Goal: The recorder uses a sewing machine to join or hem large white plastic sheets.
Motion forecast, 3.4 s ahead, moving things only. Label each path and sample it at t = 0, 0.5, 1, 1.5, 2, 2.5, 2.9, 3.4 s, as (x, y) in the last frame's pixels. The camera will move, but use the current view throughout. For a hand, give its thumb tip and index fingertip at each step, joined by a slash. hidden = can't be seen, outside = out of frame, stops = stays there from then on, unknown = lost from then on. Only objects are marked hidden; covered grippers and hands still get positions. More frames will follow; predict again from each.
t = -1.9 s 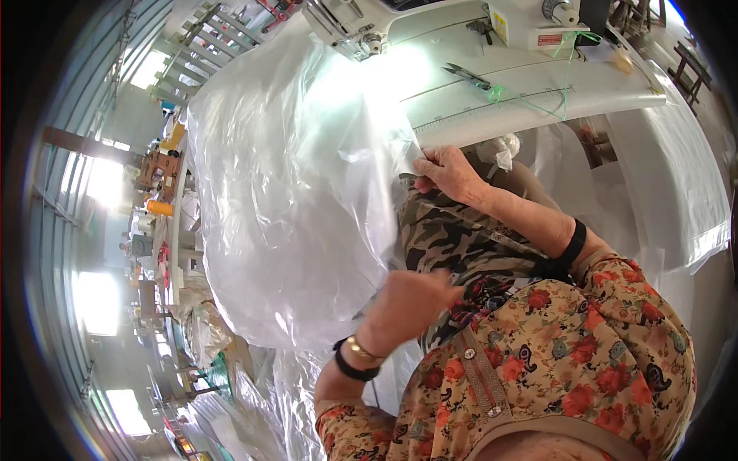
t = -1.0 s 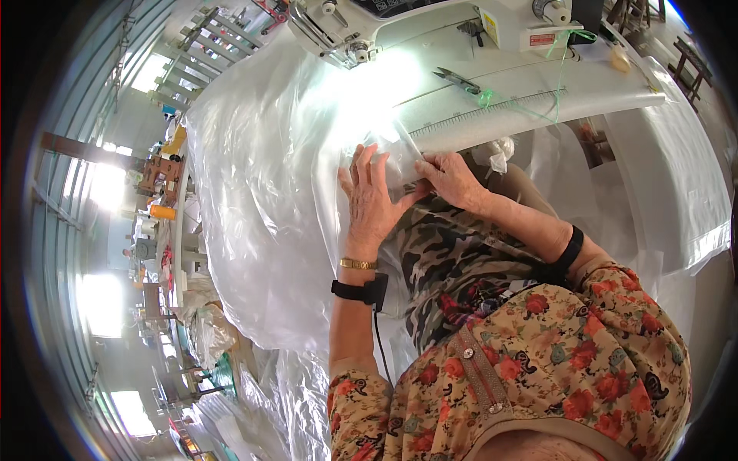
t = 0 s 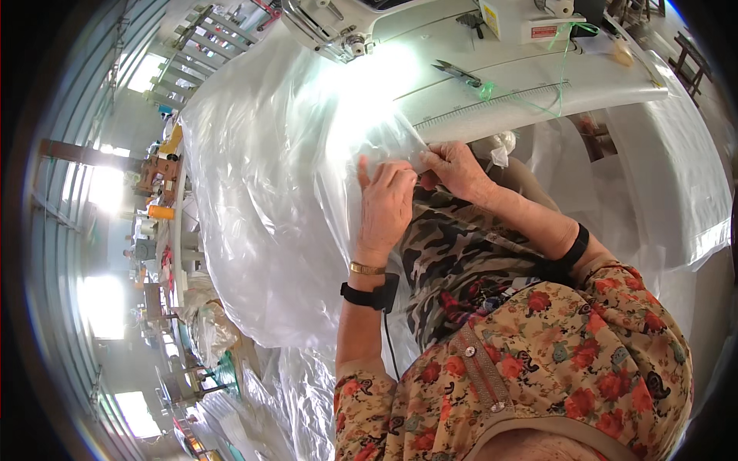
large translucent white plastic sheet: (286, 187) (283, 186) (283, 189) (283, 192) (284, 192) (283, 190) (283, 196) (285, 203)
left hand: (409, 179)/(408, 171) (392, 162)/(389, 152) (399, 171)/(399, 169) (414, 175)/(409, 163) (421, 180)/(415, 175) (423, 184)/(419, 174) (406, 175)/(409, 146) (414, 167)/(416, 160)
right hand: (421, 155)/(421, 170) (421, 157)/(422, 169) (422, 154)/(423, 167) (419, 153)/(417, 166) (419, 151)/(412, 165) (412, 146)/(415, 171) (430, 159)/(441, 161) (430, 164)/(427, 147)

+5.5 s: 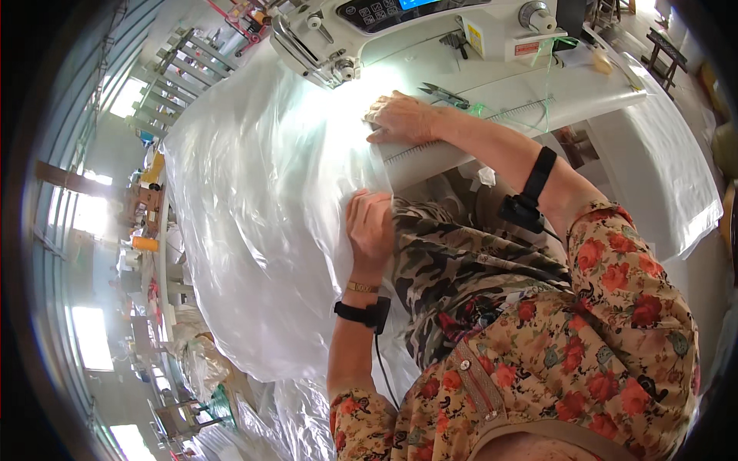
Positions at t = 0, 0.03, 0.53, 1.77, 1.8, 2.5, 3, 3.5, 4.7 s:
large translucent white plastic sheet: (274, 213) (273, 212) (256, 213) (254, 222) (254, 223) (254, 232) (255, 236) (257, 241) (255, 233)
left hand: (386, 203)/(388, 202) (384, 202)/(387, 202) (358, 140)/(348, 143) (345, 129)/(341, 130) (345, 129)/(339, 130) (349, 144)/(343, 143) (352, 136)/(340, 142) (352, 140)/(343, 133) (336, 119)/(329, 114)
right hand: (371, 141)/(370, 124) (371, 141)/(370, 123) (375, 146)/(367, 129) (356, 136)/(357, 127) (357, 136)/(357, 127) (360, 127)/(363, 126) (366, 125)/(370, 118) (371, 124)/(362, 114) (382, 127)/(384, 123)

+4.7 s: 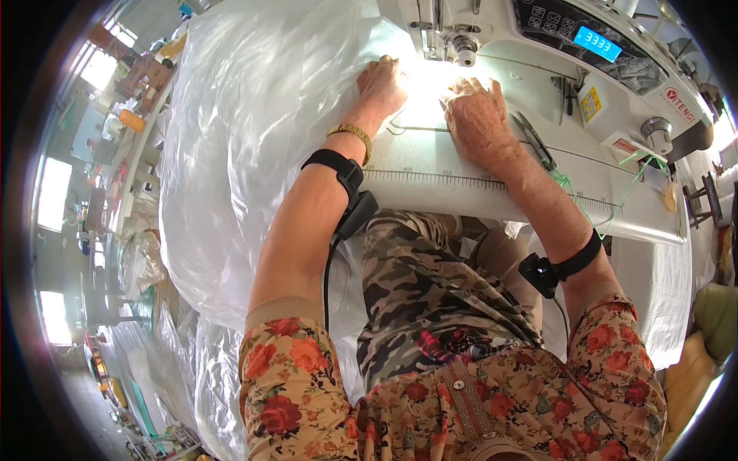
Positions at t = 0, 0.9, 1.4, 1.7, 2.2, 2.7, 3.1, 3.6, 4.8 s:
large translucent white plastic sheet: (259, 156) (276, 150) (282, 147) (289, 172) (293, 174) (277, 183) (277, 189) (283, 193) (281, 230)
left hand: (404, 77)/(399, 67) (329, 52)/(317, 26) (269, 111)/(269, 117) (225, 177)/(225, 174) (291, 164)/(291, 141) (330, 136)/(323, 115) (332, 143)/(321, 120) (408, 221)/(401, 214) (381, 293)/(377, 268)
right hand: (454, 112)/(456, 108) (458, 113)/(465, 109) (463, 104)/(472, 102) (455, 114)/(462, 111) (429, 236)/(427, 221) (389, 257)/(383, 257) (379, 258)/(377, 260) (398, 282)/(393, 287) (435, 154)/(435, 149)

